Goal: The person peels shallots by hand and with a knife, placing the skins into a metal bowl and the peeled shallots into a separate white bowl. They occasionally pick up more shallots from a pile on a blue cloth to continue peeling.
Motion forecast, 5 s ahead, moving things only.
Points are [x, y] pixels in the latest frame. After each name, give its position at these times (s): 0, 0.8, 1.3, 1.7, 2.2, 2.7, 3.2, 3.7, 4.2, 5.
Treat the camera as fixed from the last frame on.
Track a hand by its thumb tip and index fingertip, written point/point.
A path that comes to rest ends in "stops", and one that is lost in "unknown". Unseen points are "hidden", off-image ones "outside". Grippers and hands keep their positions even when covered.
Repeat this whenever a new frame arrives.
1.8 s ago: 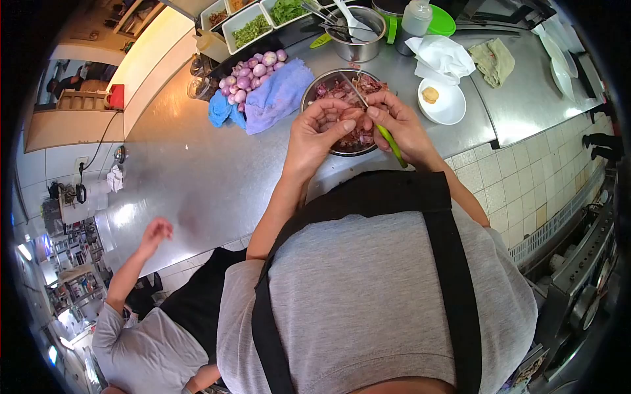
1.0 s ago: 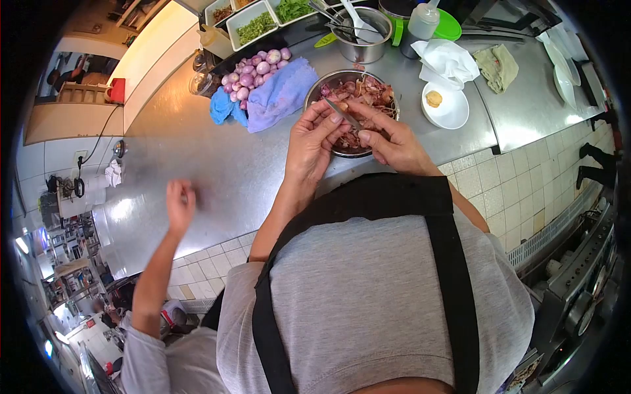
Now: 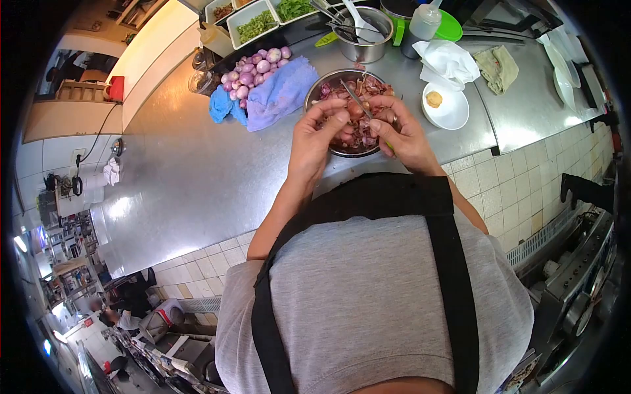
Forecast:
green-handled paring knife: [369, 116] [381, 120] [361, 126] [372, 124] [383, 121] [368, 132] [361, 134] [364, 130] stops
small shallot: [355, 109] [346, 113] [342, 110] [346, 111] [334, 110] [341, 110] stops
left hand: [344, 114]/[345, 105] [335, 113]/[345, 101] [334, 112]/[338, 100] [335, 113]/[341, 101] [328, 115]/[331, 98] [337, 116]/[339, 100] [342, 120]/[342, 98] [337, 113]/[342, 98] [338, 115]/[342, 103] [340, 113]/[345, 103]
right hand: [373, 123]/[367, 106] [381, 114]/[371, 98] [366, 134]/[356, 106] [374, 124]/[358, 106] [384, 114]/[372, 97] [370, 131]/[356, 105] [366, 141]/[353, 110] [367, 140]/[354, 109] stops

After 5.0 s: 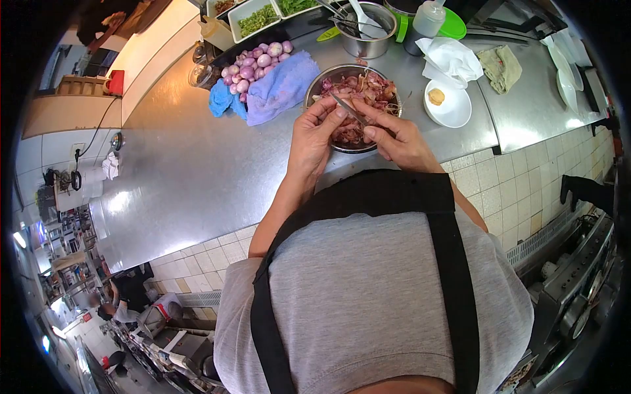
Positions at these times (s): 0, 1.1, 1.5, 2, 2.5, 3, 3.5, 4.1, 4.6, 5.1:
green-handled paring knife: [364, 122] [375, 124] [374, 126] [373, 128] [379, 119] [384, 120] [382, 120] [366, 121] [375, 123] [376, 122]
small shallot: [342, 103] [345, 109] [346, 109] [347, 107] [350, 102] [357, 101] [347, 106] stops
right hand: [368, 131]/[357, 103] [374, 126]/[360, 105] [372, 127]/[358, 105] [371, 129]/[357, 105] [384, 115]/[364, 99] [386, 119]/[369, 100] [381, 118]/[367, 99] [370, 129]/[357, 103] [376, 124]/[360, 103] [377, 124]/[361, 103]

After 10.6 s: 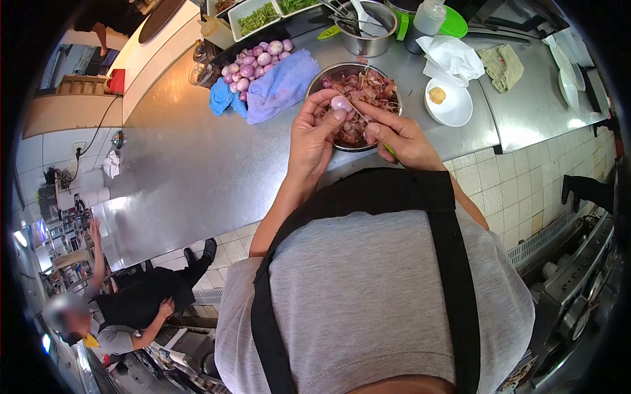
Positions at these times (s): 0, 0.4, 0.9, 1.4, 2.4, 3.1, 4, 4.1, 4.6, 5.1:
green-handled paring knife: [369, 125] [366, 116] [381, 116] [399, 122] [388, 116] [379, 120] [378, 121] [382, 119] [389, 120] [391, 120]
small shallot: [340, 103] [344, 106] [361, 116] [361, 113] [330, 96] [337, 98] [342, 109] [342, 113] [237, 65] hidden
left hand: [342, 112]/[335, 95] [349, 115]/[337, 96] [347, 113]/[346, 98] [363, 117]/[360, 105] [317, 95]/[343, 87] [327, 105]/[340, 89] [331, 104]/[347, 90] [330, 106]/[347, 92] [245, 66]/[235, 58] [317, 95]/[319, 90]
right hand: [370, 129]/[357, 105] [371, 120]/[360, 100] [384, 114]/[371, 98] [398, 120]/[387, 103] [391, 118]/[377, 95] [382, 121]/[367, 98] [380, 123]/[369, 95] [385, 118]/[374, 94] [391, 122]/[380, 101] [391, 122]/[380, 107]

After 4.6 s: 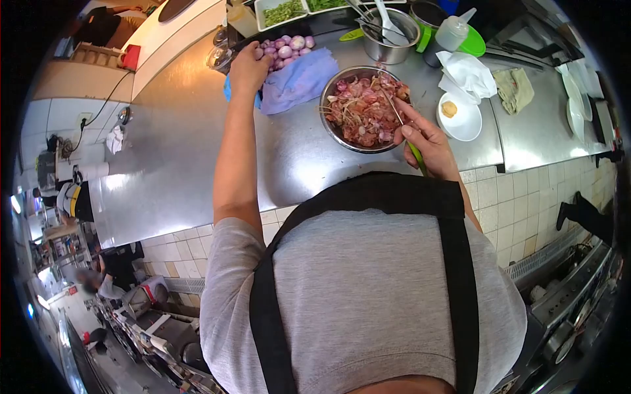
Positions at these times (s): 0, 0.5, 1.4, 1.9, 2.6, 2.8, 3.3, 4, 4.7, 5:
green-handled paring knife: [403, 126] [404, 127] [389, 121] [386, 121] [385, 116] [377, 121] [401, 121] [401, 122] [399, 123] [387, 123]
left hand: [267, 56]/[257, 46] [335, 93]/[338, 88] [372, 108]/[373, 90] [374, 113]/[368, 99] [370, 114]/[371, 99] [361, 110]/[367, 99] [360, 106]/[368, 95] [361, 108]/[367, 94] [368, 111]/[364, 93] [366, 110]/[366, 96]
right hand: [405, 128]/[396, 107] [404, 128]/[395, 112] [395, 128]/[388, 97] [390, 128]/[383, 102] [390, 124]/[383, 108] [386, 129]/[377, 110] [399, 117]/[391, 95] [399, 117]/[390, 95] [396, 121]/[388, 96] [391, 128]/[385, 97]

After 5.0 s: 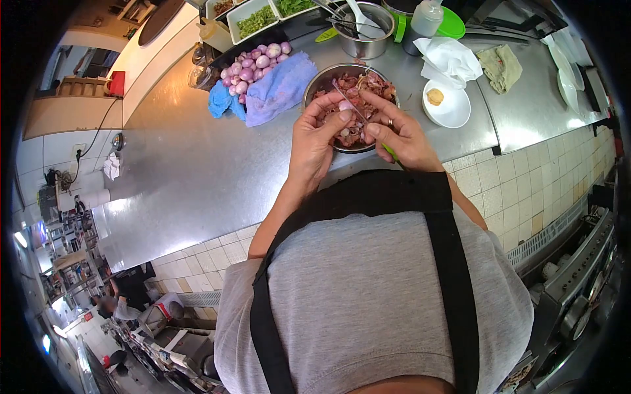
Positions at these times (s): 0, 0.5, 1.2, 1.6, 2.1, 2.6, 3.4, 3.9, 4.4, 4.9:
green-handled paring knife: [368, 122] [374, 120] [372, 124] [378, 118] [381, 119] [364, 123] [374, 124] [364, 121] [377, 119] [373, 126]
right hand: [372, 127]/[363, 96] [378, 117]/[366, 107] [374, 129]/[360, 103] [377, 120]/[365, 96] [379, 116]/[369, 91] [368, 130]/[355, 104] [374, 126]/[360, 104] [370, 129]/[357, 104] [377, 120]/[362, 99] [373, 127]/[358, 106]

